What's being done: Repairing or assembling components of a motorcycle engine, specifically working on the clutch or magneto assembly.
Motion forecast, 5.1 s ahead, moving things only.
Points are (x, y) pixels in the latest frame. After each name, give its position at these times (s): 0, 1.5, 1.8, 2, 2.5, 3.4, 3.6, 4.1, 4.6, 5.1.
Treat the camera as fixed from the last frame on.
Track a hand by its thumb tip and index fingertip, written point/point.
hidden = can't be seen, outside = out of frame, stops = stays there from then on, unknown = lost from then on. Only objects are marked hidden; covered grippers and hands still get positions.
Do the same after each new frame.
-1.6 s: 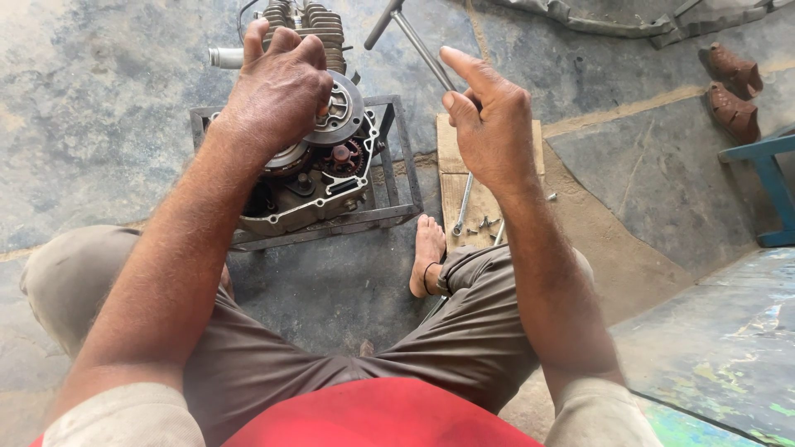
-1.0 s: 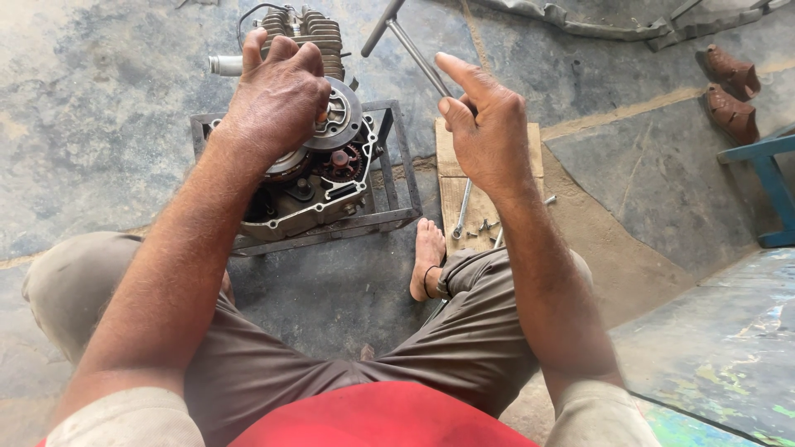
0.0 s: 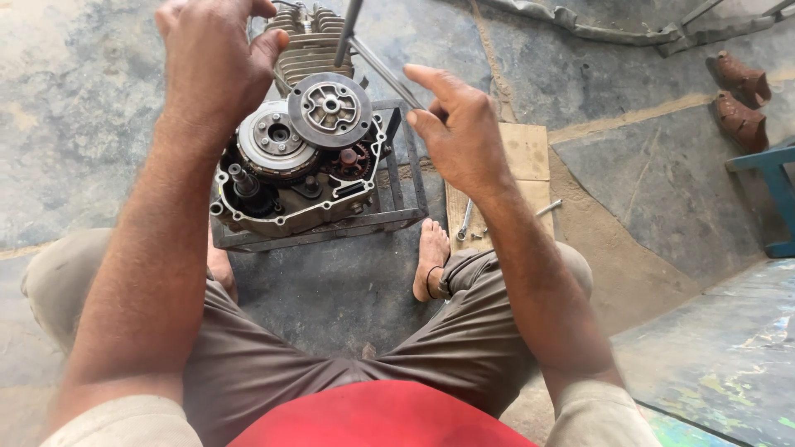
T-handle socket wrench: (394, 81) (379, 82) (403, 63) (414, 69) (420, 72) (427, 64) (429, 63) (429, 67) (426, 68) (422, 71)
left hand: (285, 40)/(271, 24) (306, 126)/(291, 86) (329, 114)/(326, 103) (331, 111)/(325, 93) (330, 106)/(331, 96) (318, 103)/(321, 95) stops
right hand: (411, 113)/(412, 65) (398, 109)/(394, 68) (420, 99)/(420, 53) (433, 104)/(435, 56) (436, 105)/(438, 56) (444, 99)/(447, 53) (447, 99)/(450, 52) (445, 101)/(449, 54) (443, 103)/(447, 56) (440, 106)/(443, 59)

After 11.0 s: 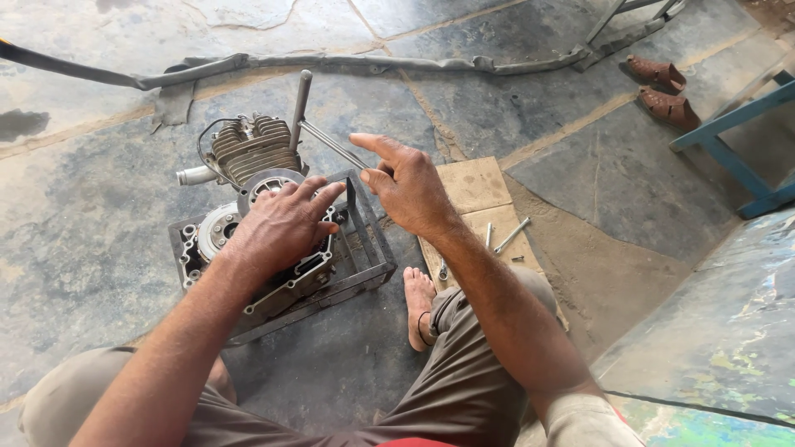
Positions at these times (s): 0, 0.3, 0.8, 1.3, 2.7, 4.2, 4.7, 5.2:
T-handle socket wrench: (342, 150) (343, 149) (346, 149) (346, 151) (336, 180) (353, 206) (350, 219) (345, 241)
round metal rotor cover: (272, 190) (272, 190) (272, 190) hidden (261, 203) (319, 249) (327, 264) (318, 272)
left hand: (336, 229)/(338, 183) (346, 240)/(339, 180) (361, 245)/(345, 158) (345, 215)/(327, 140) (241, 201)/(208, 155) (278, 258)/(300, 246) (295, 273)/(316, 258) (294, 274)/(308, 260)
right hand: (361, 175)/(354, 135) (362, 173)/(356, 133) (362, 172)/(357, 132) (361, 174)/(354, 135) (323, 191)/(325, 195) (338, 237)/(347, 225) (339, 252)/(349, 243) (332, 275)/(344, 264)

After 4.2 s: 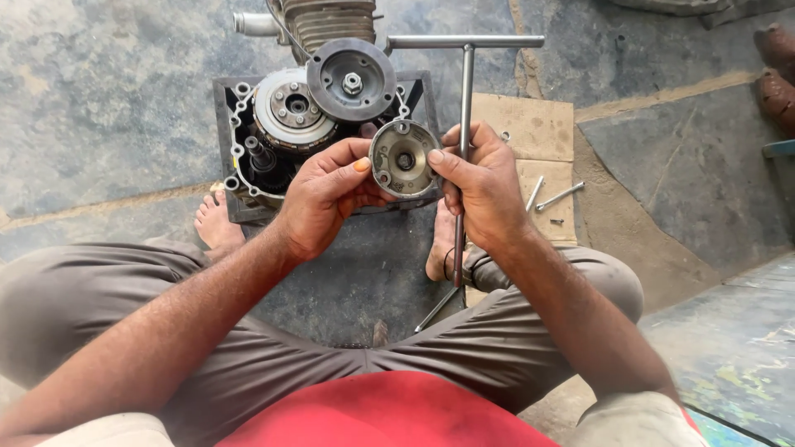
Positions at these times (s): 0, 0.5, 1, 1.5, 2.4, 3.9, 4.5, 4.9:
T-handle socket wrench: (466, 122) (455, 136) (437, 160) (458, 131) (429, 138) (482, 123) (479, 128) (476, 135)
round metal rotor cover: (405, 160) (404, 180) (390, 185) (401, 164) (335, 138) stops
left hand: (361, 156)/(386, 149) (368, 178)/(392, 168) (364, 178)/(382, 167) (376, 190)/(400, 142) (247, 82)/(350, 80) (259, 86)/(365, 84) (256, 84)/(363, 82) (248, 78)/(362, 73)
right hand: (436, 154)/(447, 142) (429, 172)/(442, 165) (410, 194)/(427, 187) (433, 168)/(442, 160) (433, 161)/(440, 110) (465, 152)/(473, 97) (464, 162)/(469, 107) (463, 164)/(475, 110)

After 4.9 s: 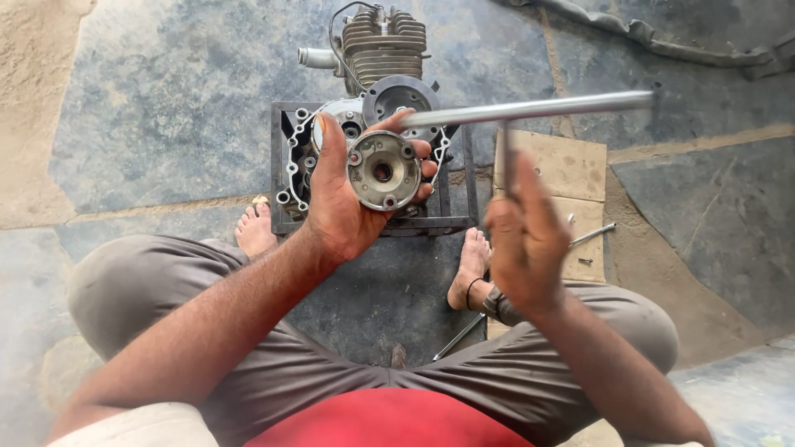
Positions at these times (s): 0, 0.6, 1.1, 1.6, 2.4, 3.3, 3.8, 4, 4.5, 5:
T-handle socket wrench: (509, 176) (522, 185) (467, 192) (474, 187) (519, 172) (526, 168) (488, 176) (480, 181) (537, 170) (509, 178)
round metal rotor cover: (384, 171) (387, 169) (385, 174) (391, 179) (393, 178) (393, 180) (392, 184) (393, 186) (398, 192) (399, 199)
left hand: (314, 118)/(408, 117) (316, 119)/(410, 119) (314, 121)/(409, 121) (322, 122)/(418, 121) (326, 122)/(419, 122) (328, 124)/(421, 125) (329, 126)/(424, 126) (329, 128)/(424, 128) (334, 130)/(434, 143) (338, 132)/(438, 154)
right hand: (496, 201)/(509, 154) (496, 208)/(503, 168) (474, 210)/(474, 172) (481, 201)/(484, 163) (495, 197)/(500, 154) (499, 192)/(504, 154) (490, 197)/(494, 159) (492, 195)/(497, 157) (518, 188)/(522, 151) (512, 191)/(519, 158)

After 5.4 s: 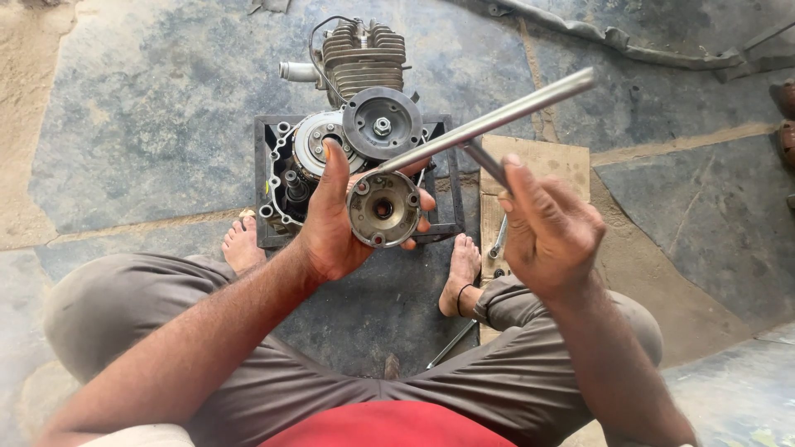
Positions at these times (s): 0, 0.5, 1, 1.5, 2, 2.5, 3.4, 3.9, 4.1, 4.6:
T-handle socket wrench: (507, 180) (500, 181) (480, 181) (502, 181) (527, 177) (560, 160) (504, 178) (494, 182) (534, 181) (531, 199)
round metal rotor cover: (383, 209) (386, 211) (384, 213) (387, 209) (385, 187) (416, 186) (388, 171) (385, 174) (386, 172) (385, 179)
left hand: (322, 145)/(422, 165) (327, 145)/(427, 166) (328, 145)/(428, 167) (339, 142)/(430, 166) (336, 134)/(402, 146) (399, 169)/(425, 137) (319, 116)/(420, 125) (317, 115)/(422, 136) (313, 114)/(422, 138) (313, 118)/(422, 144)
right hand: (497, 194)/(502, 160) (501, 193)/(500, 162) (500, 190)/(500, 160) (499, 195)/(509, 158) (506, 185)/(507, 183) (551, 164)/(549, 135) (493, 188)/(512, 141) (495, 190)/(506, 151) (521, 188)/(535, 145) (507, 201)/(526, 168)

